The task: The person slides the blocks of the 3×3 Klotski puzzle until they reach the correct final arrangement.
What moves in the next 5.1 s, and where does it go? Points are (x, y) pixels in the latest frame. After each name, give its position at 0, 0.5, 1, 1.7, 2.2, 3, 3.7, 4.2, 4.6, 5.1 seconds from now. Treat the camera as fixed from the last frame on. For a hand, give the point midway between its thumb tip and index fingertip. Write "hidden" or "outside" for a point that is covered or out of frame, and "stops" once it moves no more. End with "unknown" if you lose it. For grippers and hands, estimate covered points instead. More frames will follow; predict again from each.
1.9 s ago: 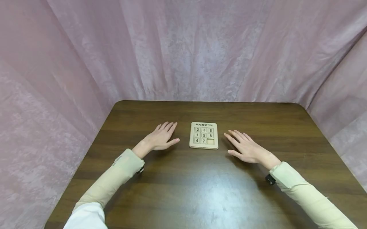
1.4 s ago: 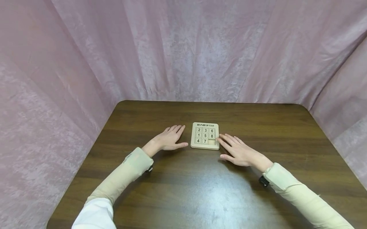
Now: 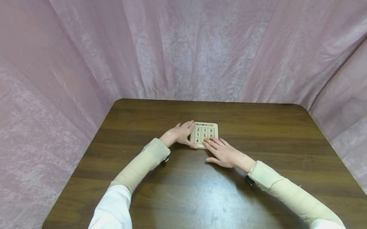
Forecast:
right hand: (203, 150) (204, 150) (207, 150) (210, 150) (201, 150) (198, 149) (202, 150) (203, 149) (201, 147) (198, 144)

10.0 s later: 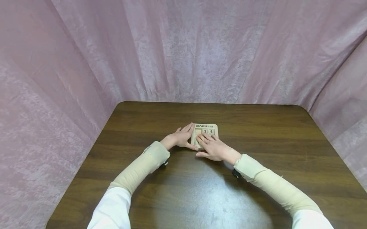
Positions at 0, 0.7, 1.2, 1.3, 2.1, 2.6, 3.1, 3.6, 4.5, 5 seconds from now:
right hand: (195, 145) (200, 140) (201, 138) (201, 138) (198, 138) (195, 138) (194, 138) (200, 138) unknown

